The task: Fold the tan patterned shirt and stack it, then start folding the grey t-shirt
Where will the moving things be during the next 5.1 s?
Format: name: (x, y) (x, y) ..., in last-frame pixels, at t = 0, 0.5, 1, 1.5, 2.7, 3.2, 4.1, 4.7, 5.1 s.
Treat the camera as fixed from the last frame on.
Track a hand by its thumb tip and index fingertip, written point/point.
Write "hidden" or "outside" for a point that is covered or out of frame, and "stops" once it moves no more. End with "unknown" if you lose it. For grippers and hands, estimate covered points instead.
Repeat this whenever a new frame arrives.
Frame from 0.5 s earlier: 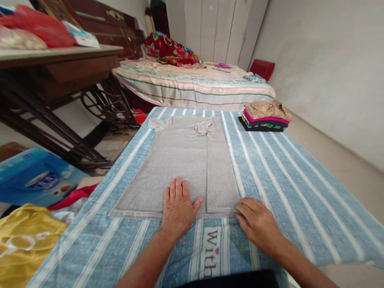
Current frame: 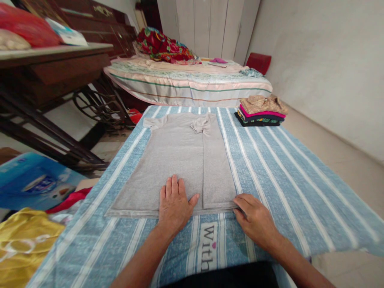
left hand: (194, 195)/(180, 181) (194, 194)/(181, 181) (203, 201)/(213, 197) (210, 192)/(215, 192) (214, 193)/(222, 188) (211, 198)/(221, 193) (206, 203)/(215, 200) (212, 208)/(212, 205) (209, 169)/(210, 165)
right hand: (238, 208)/(232, 204) (236, 206)/(231, 204) (238, 204)/(231, 203) (228, 202)/(227, 197) (232, 201)/(228, 190) (240, 202)/(233, 188) (238, 208)/(233, 197) (231, 208)/(225, 194) (218, 204)/(219, 184)

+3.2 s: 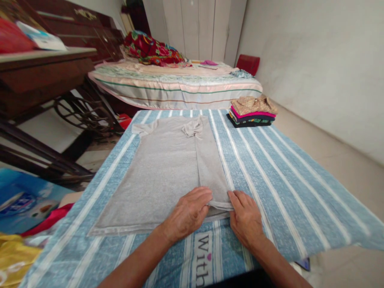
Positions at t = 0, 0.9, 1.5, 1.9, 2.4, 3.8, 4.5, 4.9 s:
left hand: (205, 206)/(215, 200) (200, 212)/(209, 208) (206, 216)/(207, 213) (202, 175)/(203, 170) (204, 157)/(201, 148) (182, 124)/(180, 127) (187, 120)/(184, 124) (188, 122)/(186, 125)
right hand: (236, 207)/(228, 193) (234, 214)/(228, 203) (226, 215)/(219, 201) (213, 211)/(213, 189) (200, 164)/(205, 151) (188, 132)/(193, 128) stops

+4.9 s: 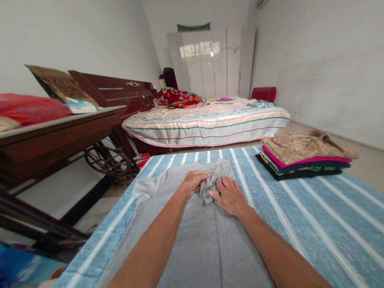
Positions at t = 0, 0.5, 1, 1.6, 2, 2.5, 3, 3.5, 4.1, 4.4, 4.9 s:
left hand: (211, 176)/(208, 177) (197, 177)/(195, 177) (192, 184)/(193, 177) (193, 180)/(195, 179) (190, 180)/(192, 177) (208, 200)/(206, 208) (209, 205)/(210, 209) (210, 211)/(210, 214) (207, 188)/(206, 183) (217, 186)/(213, 180) (215, 182)/(216, 176)
right hand: (210, 191)/(216, 181) (210, 192)/(216, 181) (210, 193)/(217, 179) (210, 195)/(217, 178) (209, 196)/(217, 178) (212, 190)/(218, 178) (215, 186)/(218, 178) (211, 194)/(220, 179) (210, 198)/(220, 180) stops

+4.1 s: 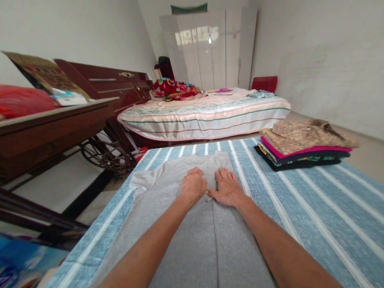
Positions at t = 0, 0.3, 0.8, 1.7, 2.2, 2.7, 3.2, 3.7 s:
left hand: (203, 180)/(203, 175) (213, 178)/(210, 172) (212, 174)/(214, 168) (218, 166)/(217, 161) (216, 167)/(210, 161) (214, 174)/(205, 167) (209, 179)/(199, 171) (154, 264)/(156, 235)

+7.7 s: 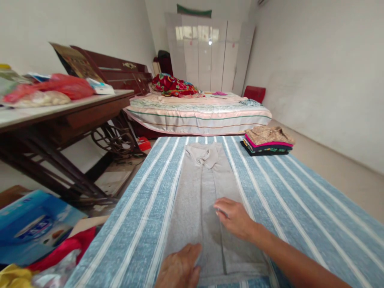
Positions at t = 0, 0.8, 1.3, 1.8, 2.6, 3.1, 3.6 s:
right hand: (220, 211)/(212, 213) (218, 254)/(210, 252) stops

